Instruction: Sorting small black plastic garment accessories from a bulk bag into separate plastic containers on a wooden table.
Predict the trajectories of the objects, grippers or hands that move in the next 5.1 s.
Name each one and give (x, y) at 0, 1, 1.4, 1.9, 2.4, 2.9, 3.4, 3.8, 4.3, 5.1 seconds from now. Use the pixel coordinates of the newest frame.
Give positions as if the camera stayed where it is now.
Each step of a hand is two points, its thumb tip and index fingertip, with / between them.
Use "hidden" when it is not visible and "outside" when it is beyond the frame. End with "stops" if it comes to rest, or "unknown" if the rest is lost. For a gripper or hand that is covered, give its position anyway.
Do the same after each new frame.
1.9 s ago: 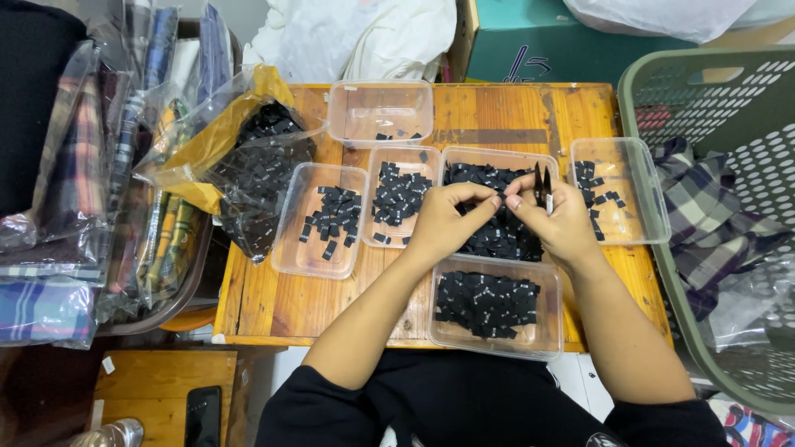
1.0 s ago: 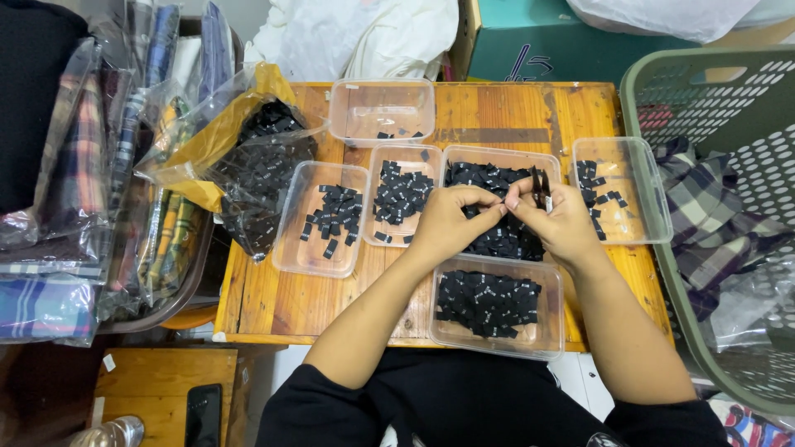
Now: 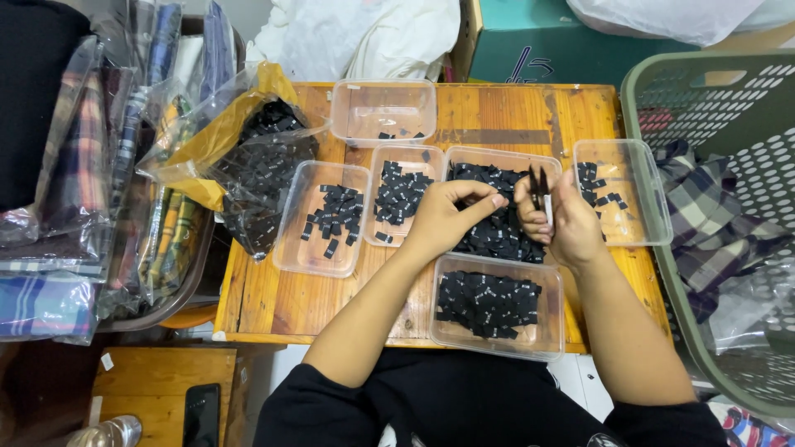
black thread snips: (542, 191) (546, 191) (555, 182) (545, 204) (548, 210) (553, 194) (539, 190) (541, 188) (546, 182) hidden
left hand: (502, 202)/(503, 198) (502, 210)/(502, 200) (500, 202)/(501, 195) (488, 187)/(495, 191) (473, 192)/(480, 189) (481, 208)/(477, 201) (493, 201)/(493, 206) (497, 210)/(487, 214) (496, 200)/(494, 208) (498, 195)/(495, 205)
right hand: (570, 167)/(519, 194) (510, 198)/(509, 191) (527, 182)/(523, 182) (507, 219)/(508, 211) (512, 223)/(503, 223) (521, 200)/(510, 206) (503, 203)/(505, 190) (508, 196)/(507, 190) (516, 189)/(515, 186) (522, 179)/(511, 216)

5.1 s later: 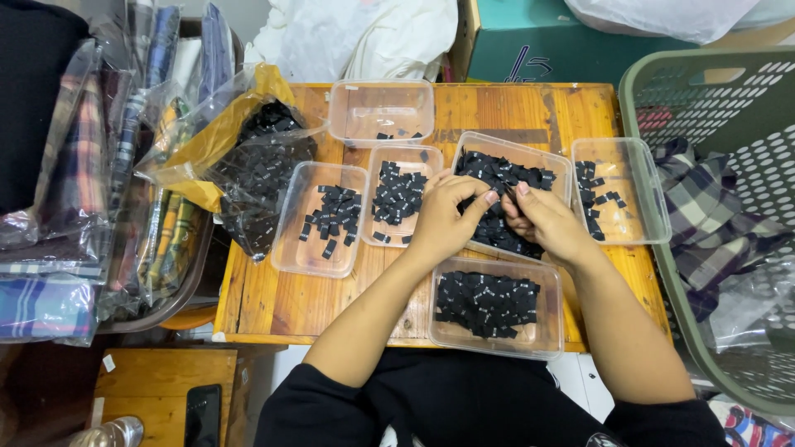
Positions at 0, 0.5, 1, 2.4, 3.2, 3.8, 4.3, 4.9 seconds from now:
black thread snips: hidden hidden hidden (535, 189) (542, 182) (540, 181) (521, 126) (487, 108)
left hand: (494, 195)/(492, 204) (495, 196)/(491, 207) (494, 196)/(490, 207) (498, 214)/(491, 212) (495, 208)/(492, 206) (488, 200)/(489, 204) (482, 206)/(482, 206) (472, 197)/(476, 201)
right hand: (519, 178)/(508, 215) (518, 179)/(513, 217) (515, 180)/(518, 218) (503, 192)/(503, 187) (515, 187)/(514, 187) (516, 183)/(514, 182) (486, 132)/(494, 134) (457, 114)/(464, 116)

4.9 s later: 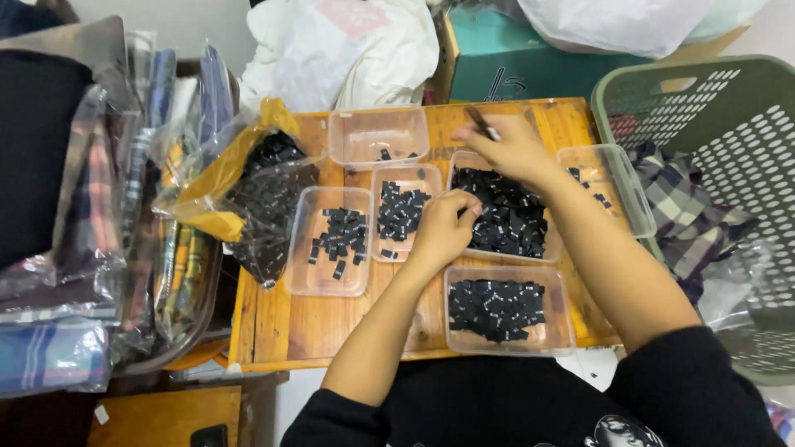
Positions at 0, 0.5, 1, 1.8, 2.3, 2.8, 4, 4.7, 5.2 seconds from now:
black thread snips: (484, 127) (524, 193) (528, 195) (534, 199) (538, 191) (534, 196) hidden hidden (525, 190)
left hand: (477, 208)/(481, 212) (478, 199)/(483, 201) (493, 201)/(492, 208) (500, 213)/(498, 206) (495, 209)/(497, 204) (495, 207)/(499, 206) (497, 202)/(497, 197) stops
right hand: (458, 133)/(463, 135) (497, 205)/(496, 199) (499, 205)/(498, 207) (507, 207)/(505, 202) (509, 191)/(506, 188) (504, 208)/(504, 197) (511, 189)/(508, 220) (511, 186)/(512, 220) (501, 196)/(498, 194)

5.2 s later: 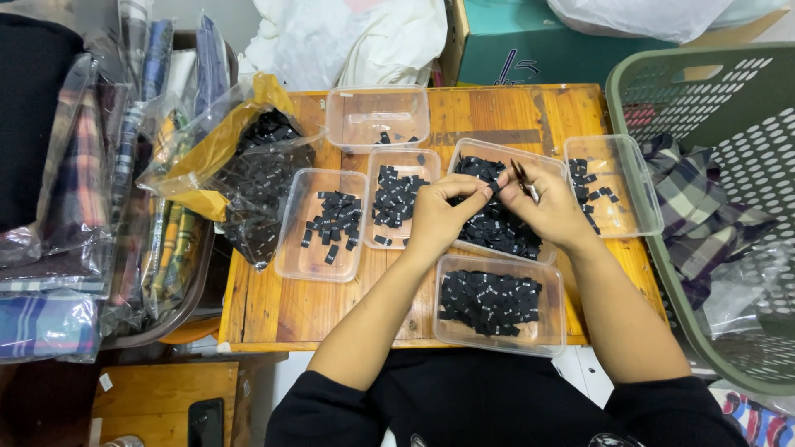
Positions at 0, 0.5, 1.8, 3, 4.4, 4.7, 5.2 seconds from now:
right hand: (497, 184)/(495, 183) (510, 179)/(507, 182) (497, 199)/(498, 196) (508, 175)/(505, 209) (509, 175)/(509, 208) stops

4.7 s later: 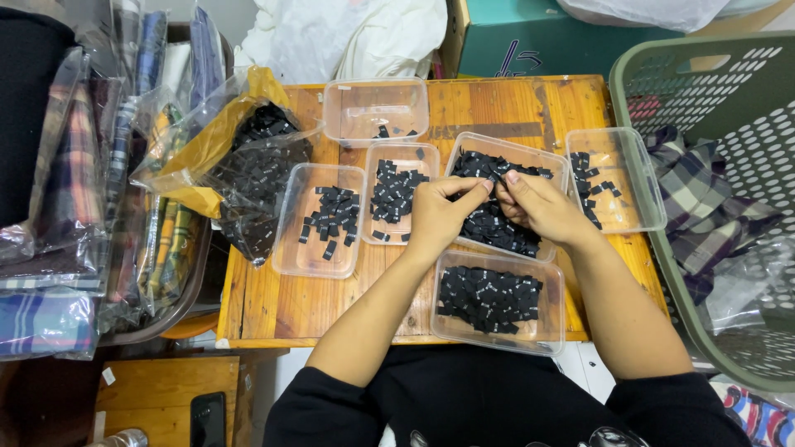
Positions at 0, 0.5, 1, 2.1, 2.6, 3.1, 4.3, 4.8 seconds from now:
black thread snips: hidden hidden hidden hidden hidden hidden (584, 177) (556, 163)
left hand: (489, 187)/(491, 182) (489, 187)/(492, 181) (489, 187)/(492, 181) (489, 187)/(491, 182) (491, 189)/(493, 183) (491, 187)/(493, 182) (429, 168)/(434, 167) (330, 173)/(330, 191)
right hand: (509, 168)/(509, 203) (507, 168)/(511, 204) (508, 169)/(513, 205) (507, 168)/(515, 204) (508, 168)/(514, 204) (511, 165)/(515, 201) (594, 174)/(562, 177) (566, 163)/(540, 170)

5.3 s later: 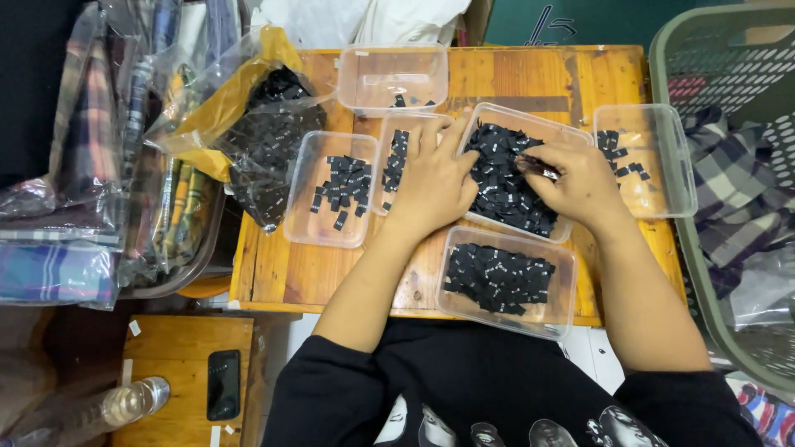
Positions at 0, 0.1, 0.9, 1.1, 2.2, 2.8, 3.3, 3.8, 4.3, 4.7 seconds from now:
black thread snips: (539, 166) (539, 167) (552, 164) (548, 170) (540, 180) (547, 172) (558, 160) stops
left hand: (465, 177)/(472, 158) (462, 183)/(465, 163) (499, 169)/(494, 174) (506, 173)/(500, 176) (503, 177)/(503, 180) (506, 180)/(502, 177) (497, 180)/(496, 178) stops

